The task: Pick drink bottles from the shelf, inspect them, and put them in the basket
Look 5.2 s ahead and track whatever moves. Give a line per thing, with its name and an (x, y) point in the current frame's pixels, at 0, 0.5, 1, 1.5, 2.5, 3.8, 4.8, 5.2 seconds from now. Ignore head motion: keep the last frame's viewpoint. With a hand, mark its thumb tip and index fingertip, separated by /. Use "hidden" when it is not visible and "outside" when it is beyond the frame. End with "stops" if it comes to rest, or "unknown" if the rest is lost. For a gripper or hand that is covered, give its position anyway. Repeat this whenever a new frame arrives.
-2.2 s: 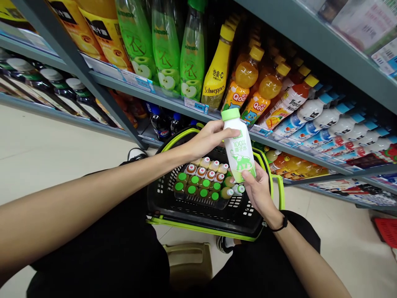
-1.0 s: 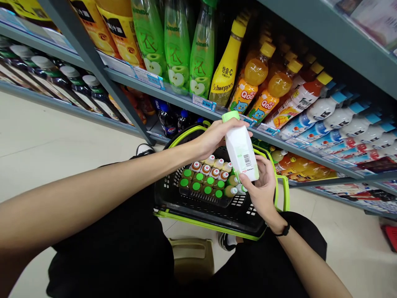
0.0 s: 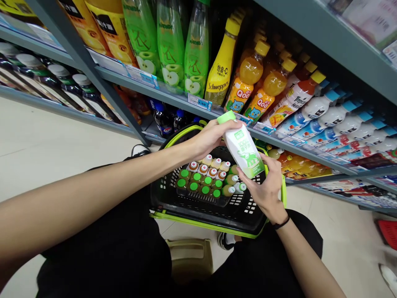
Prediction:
white coconut water bottle with green cap: (242, 147) (242, 144) (248, 141) (255, 144) (250, 151) (258, 151) (249, 175) hidden
left hand: (245, 124)/(247, 127) (244, 117)/(247, 125) (243, 122)/(247, 125) (249, 126)/(251, 126) (252, 132)/(249, 133) (252, 143)/(260, 135) (250, 172)/(243, 163) unknown
right hand: (240, 171)/(259, 155) (240, 171)/(258, 151) (257, 162)/(251, 151) (265, 156)/(246, 157) (246, 166)/(238, 168) (268, 163)/(248, 161) (238, 192)/(243, 174) (258, 188)/(254, 183)

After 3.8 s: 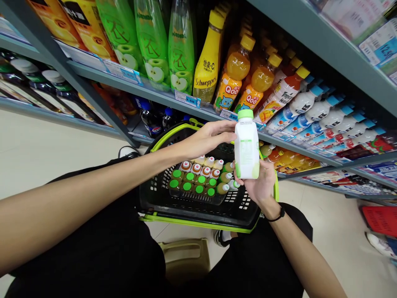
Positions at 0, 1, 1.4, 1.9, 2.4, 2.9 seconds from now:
white coconut water bottle with green cap: (246, 146) (230, 169) hidden hidden hidden (220, 202)
left hand: (241, 138)/(249, 131) (241, 168)/(234, 159) unknown
right hand: (258, 158)/(239, 157) (231, 189)/(235, 171) (251, 184)/(247, 179) (251, 178)/(244, 179) stops

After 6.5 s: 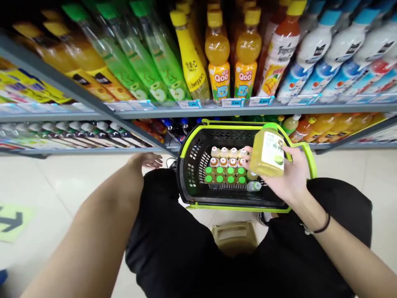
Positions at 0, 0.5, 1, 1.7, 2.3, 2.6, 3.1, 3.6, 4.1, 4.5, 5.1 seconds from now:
square lime juice bottle with green cap: (268, 151) (250, 161) (255, 165) (254, 166) (252, 163) (252, 163) (250, 163) (250, 160) (244, 153) (242, 145) (241, 151)
left hand: (166, 157)/(163, 161) (165, 156)/(164, 164) (168, 156)/(165, 162) (167, 155)/(166, 162) (167, 156)/(166, 163) (167, 156)/(166, 163) (170, 152)/(168, 158) (227, 123)/(225, 135) (247, 135)/(239, 136) (241, 126)/(244, 126) (241, 126)/(246, 132)
right hand: (281, 145)/(260, 140) (263, 157)/(241, 148) (262, 156)/(240, 153) (265, 155)/(241, 154) (264, 155)/(240, 151) (264, 155)/(240, 153) (254, 168)/(244, 159) (244, 169)/(244, 156) (265, 151)/(250, 141) (256, 161)/(242, 161) (240, 173)/(254, 151)

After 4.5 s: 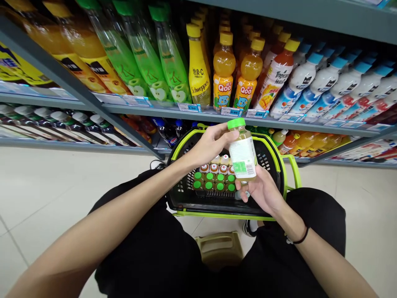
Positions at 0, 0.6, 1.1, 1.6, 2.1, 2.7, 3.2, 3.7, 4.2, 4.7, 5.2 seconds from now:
square lime juice bottle with green cap: (242, 151) (238, 157) (241, 156) (241, 158) (244, 157) (246, 159) (240, 160) (240, 161) (237, 156) stops
left hand: (244, 133)/(243, 134) (244, 133)/(246, 139) (243, 132)/(247, 137) (246, 134)/(240, 140) (246, 132)/(239, 137) (249, 138)/(234, 141) (242, 130)/(227, 140) (241, 130)/(230, 140) (238, 131)/(245, 129) (233, 138)/(242, 137) (234, 133)/(242, 135)
right hand: (254, 167)/(240, 167) (237, 177)/(251, 158) (254, 168)/(242, 166) (248, 179)/(233, 176) (250, 173)/(238, 165) (268, 162)/(238, 172) (260, 165)/(231, 184) (261, 166)/(232, 182) (239, 181)/(247, 161) (245, 178)/(261, 160) (254, 170)/(244, 163)

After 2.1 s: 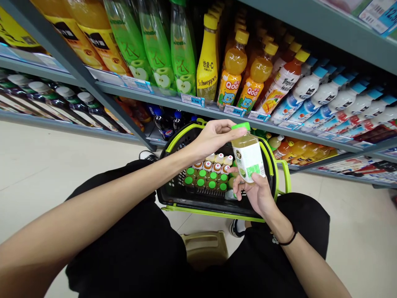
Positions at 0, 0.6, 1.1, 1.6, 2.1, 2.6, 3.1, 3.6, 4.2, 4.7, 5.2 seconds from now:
square lime juice bottle with green cap: (247, 155) (250, 157) (244, 158) (244, 158) (240, 154) (242, 155) (244, 153) (214, 167) (198, 169) stops
left hand: (253, 131)/(243, 136) (255, 137)/(238, 139) (247, 129)/(231, 138) (246, 129)/(233, 138) (243, 130)/(249, 129) (238, 136)/(245, 136) (240, 130)/(247, 134) (221, 162)/(216, 158) (200, 172)/(202, 166) (196, 178)/(201, 166) (194, 176)/(200, 165)
right hand: (250, 172)/(238, 164) (268, 164)/(237, 171) (260, 166)/(230, 181) (261, 166)/(231, 179) (238, 179)/(246, 160) (243, 177)/(262, 161) (254, 169)/(243, 163) (235, 184)/(237, 177) (238, 192)/(240, 186) stops

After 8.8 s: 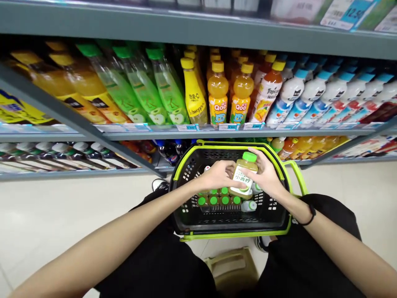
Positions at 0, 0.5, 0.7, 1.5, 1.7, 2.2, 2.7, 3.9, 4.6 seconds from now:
square lime juice bottle with green cap: (244, 175) (242, 168) (245, 169) (242, 171) (243, 170) (242, 167) (243, 162) (231, 170) (222, 187)
left hand: (247, 188)/(241, 175) (248, 179)/(240, 161) (249, 172)/(245, 162) (246, 159)/(235, 165) (246, 159)/(231, 167) (243, 154)/(236, 167) (239, 150)/(240, 163) (237, 178)/(233, 167) (222, 194)/(224, 182)
right hand: (242, 168)/(246, 149) (248, 164)/(230, 165) (250, 165)/(231, 170) (248, 169)/(230, 181) (248, 168)/(229, 183) (249, 164)/(227, 178) (249, 161)/(229, 169) (233, 183)/(235, 174) (248, 196)/(249, 192)

